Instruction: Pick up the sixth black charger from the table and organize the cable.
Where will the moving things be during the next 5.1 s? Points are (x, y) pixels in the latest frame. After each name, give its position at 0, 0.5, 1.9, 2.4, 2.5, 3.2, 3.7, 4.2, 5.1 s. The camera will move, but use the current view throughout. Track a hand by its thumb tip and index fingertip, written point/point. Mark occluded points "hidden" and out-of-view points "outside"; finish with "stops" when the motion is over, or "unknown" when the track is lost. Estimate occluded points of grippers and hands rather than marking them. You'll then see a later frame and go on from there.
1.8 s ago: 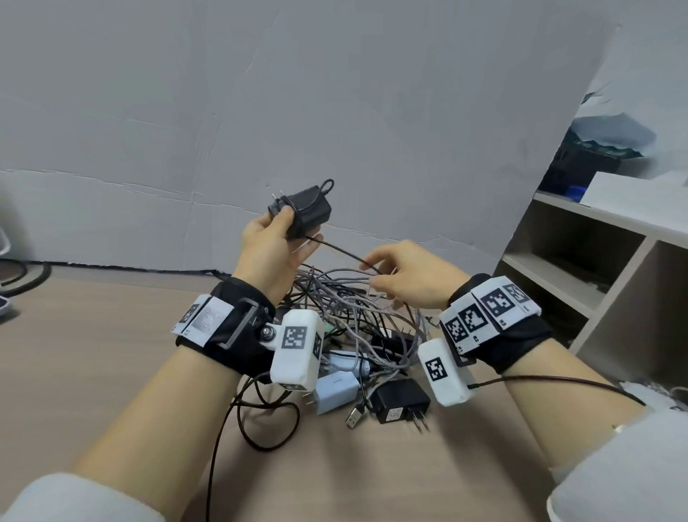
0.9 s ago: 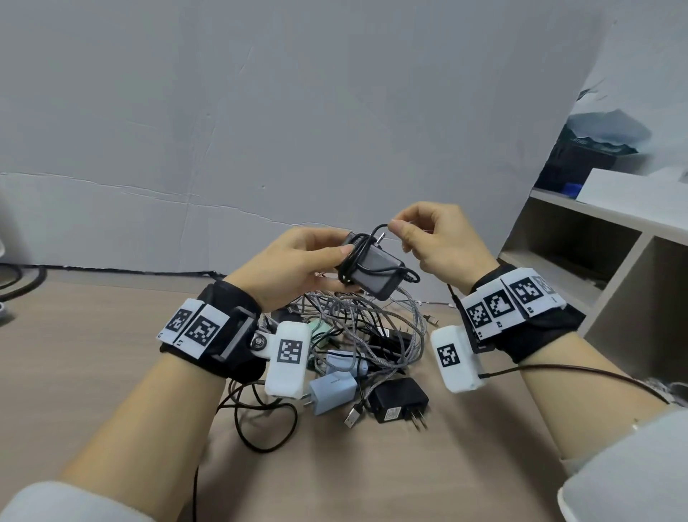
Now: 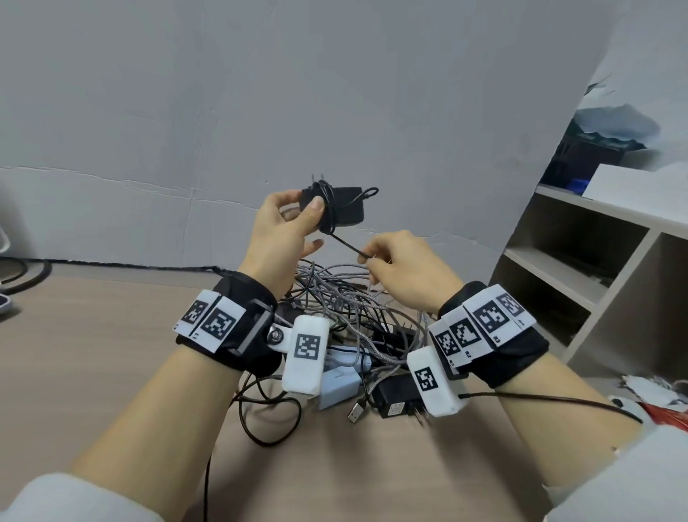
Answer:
black charger with cable: (334, 207) (335, 251) (325, 264) (330, 284) (335, 280) (333, 279) (320, 255) (323, 256) (336, 273)
left hand: (318, 203)/(307, 199) (324, 221)/(320, 222) (317, 253)/(314, 254) (327, 272)/(323, 268) (328, 271)/(322, 267) (332, 258)/(330, 257) (323, 245)/(311, 239) (332, 248)/(316, 243) (320, 254)/(324, 259)
right hand: (375, 259)/(357, 265) (341, 226)/(344, 231) (335, 254)/(345, 260) (337, 228)/(336, 241) (337, 225)/(334, 239) (337, 244)/(339, 251) (338, 272)/(338, 269) (319, 260)/(342, 272) (347, 236)/(344, 238)

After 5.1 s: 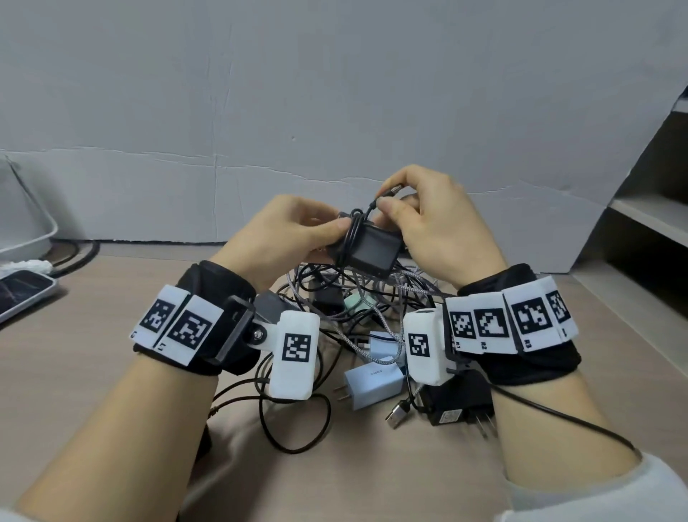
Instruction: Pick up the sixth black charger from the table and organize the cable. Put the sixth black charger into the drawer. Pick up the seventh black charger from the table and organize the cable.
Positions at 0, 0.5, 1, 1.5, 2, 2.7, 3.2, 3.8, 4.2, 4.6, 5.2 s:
black charger with cable: (368, 246) (364, 261) (377, 239) (394, 217) (673, 426) hidden outside outside outside hidden hidden
left hand: (346, 222)/(353, 228) (341, 235)/(350, 233) (354, 222)/(363, 194) (374, 175)/(391, 221) (603, 353)/(599, 364) unknown
right hand: (380, 197)/(376, 199) (374, 206)/(377, 208) (381, 190)/(368, 217) (402, 187)/(406, 182) (631, 460)/(599, 343) unknown

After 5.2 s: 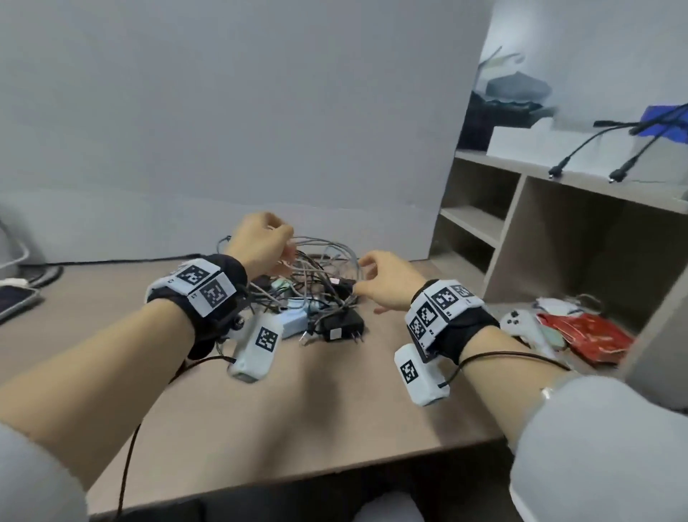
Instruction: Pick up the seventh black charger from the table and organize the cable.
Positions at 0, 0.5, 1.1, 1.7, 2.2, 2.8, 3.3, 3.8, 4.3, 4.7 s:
tangled bundle of cables and chargers: (314, 280) (304, 280) (300, 257) (303, 178) (294, 210) (317, 218) (306, 226) (307, 248) (311, 251) (300, 252)
left hand: (288, 229)/(292, 234) (289, 240)/(267, 251) (273, 231)/(285, 217) (273, 126)/(288, 103) (256, 180)/(270, 166) (333, 206)/(331, 211) (293, 185)/(286, 189) (249, 193)/(267, 183) (324, 230)/(316, 240) (283, 204)/(284, 215)
right hand: (350, 287)/(356, 268) (330, 293)/(322, 268) (303, 250)/(310, 246) (313, 188)/(334, 164) (327, 196)/(324, 205) (331, 196)/(334, 184) (326, 202)/(329, 192) (339, 212)/(338, 199) (323, 210)/(328, 199) (325, 207)/(323, 200)

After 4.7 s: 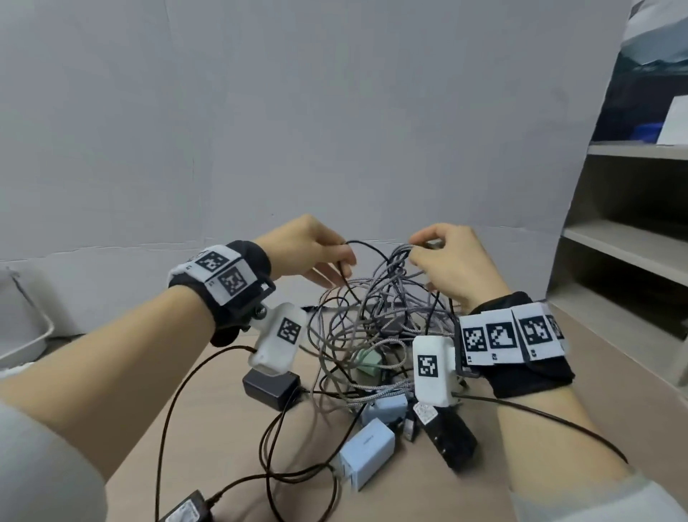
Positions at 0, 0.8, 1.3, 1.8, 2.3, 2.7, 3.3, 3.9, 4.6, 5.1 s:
black charger with cable: (445, 435) (390, 366) (398, 313) (357, 272) (344, 277) (307, 178) (355, 245) (338, 162) (283, 176) (331, 190)
tangled bundle of cables and chargers: (378, 321) (356, 331) (364, 345) (372, 331) (370, 341) (370, 341) (370, 341) (365, 346) (378, 324) (380, 328)
left hand: (348, 250)/(351, 266) (345, 190)/(351, 197) (407, 310)/(399, 285) (376, 263)/(392, 236) (381, 241)/(371, 253) (328, 160)/(317, 160) (379, 233)/(382, 232) (351, 136)/(363, 141) (302, 154)/(304, 162) (359, 184)/(356, 175)
right hand: (413, 250)/(407, 239) (371, 280)/(387, 291) (403, 231)/(406, 241) (413, 214)/(411, 230) (399, 257)/(407, 213) (420, 249)/(421, 274) (402, 206)/(404, 206) (377, 287)/(375, 278) (420, 265)/(395, 256) (404, 214)/(403, 223)

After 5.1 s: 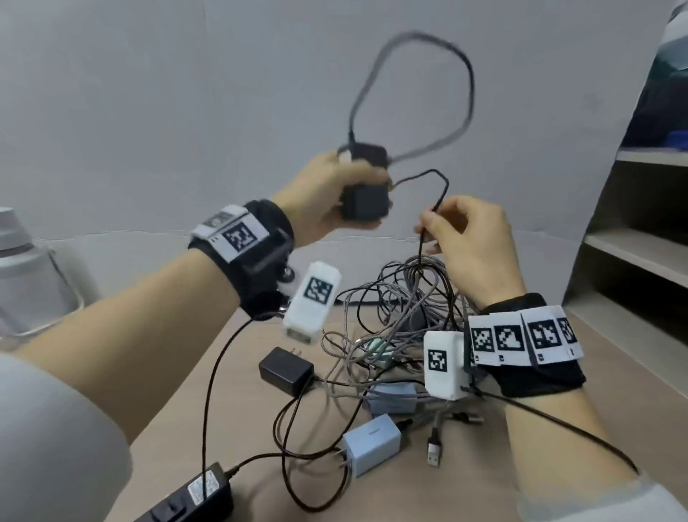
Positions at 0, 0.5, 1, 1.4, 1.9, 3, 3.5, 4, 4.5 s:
black charger with cable: (365, 183) (391, 224) (353, 174) (375, 238) (371, 224) (350, 170) (352, 234) (299, 242) (356, 277)
tangled bundle of cables and chargers: (396, 321) (401, 326) (395, 332) (387, 337) stops
left hand: (383, 179)/(379, 171) (413, 232)/(419, 217) (369, 164)/(375, 159) (396, 244)/(393, 230) (387, 233)/(392, 220) (367, 168)/(342, 156) (368, 231)/(343, 218) (295, 228)/(300, 238) (354, 257)/(353, 259)
right hand: (425, 211)/(423, 220) (429, 210)/(428, 205) (424, 256)/(416, 263) (480, 232)/(462, 232) (535, 200)/(518, 192) (460, 196)/(452, 201) (458, 251)/(476, 223) (413, 239)/(410, 246) (371, 247)/(370, 255)

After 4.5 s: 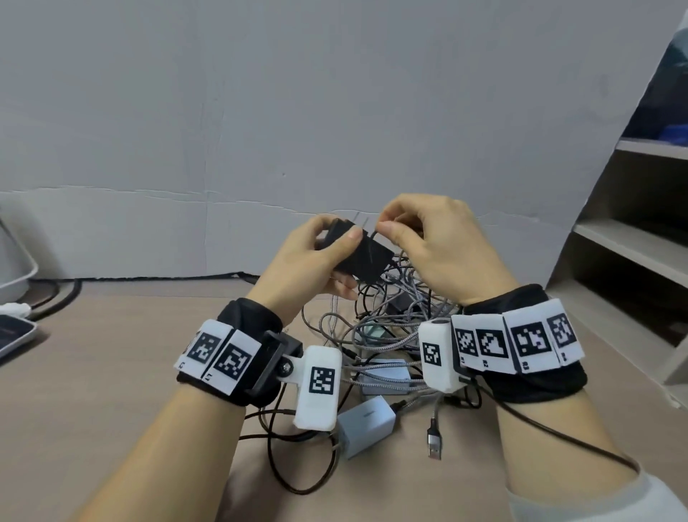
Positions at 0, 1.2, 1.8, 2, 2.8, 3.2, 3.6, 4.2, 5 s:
black charger with cable: (358, 252) (321, 178) (341, 245) (367, 268) (329, 185) (323, 207) (354, 263) (374, 267) (295, 193)
left hand: (357, 230)/(354, 232) (301, 172)/(330, 165) (335, 223)/(332, 228) (364, 244)/(367, 248) (312, 191)/(338, 182) (314, 200)/(325, 204) (360, 257)/(354, 241) (359, 246)/(375, 248) (281, 185)/(292, 188)
right hand: (379, 220)/(376, 229) (399, 237)/(380, 235) (371, 239)/(372, 248) (389, 216)/(387, 223) (400, 235)/(381, 234) (350, 274)/(346, 290) (392, 242)/(369, 237) (397, 242)/(386, 248) (351, 260)/(328, 257)

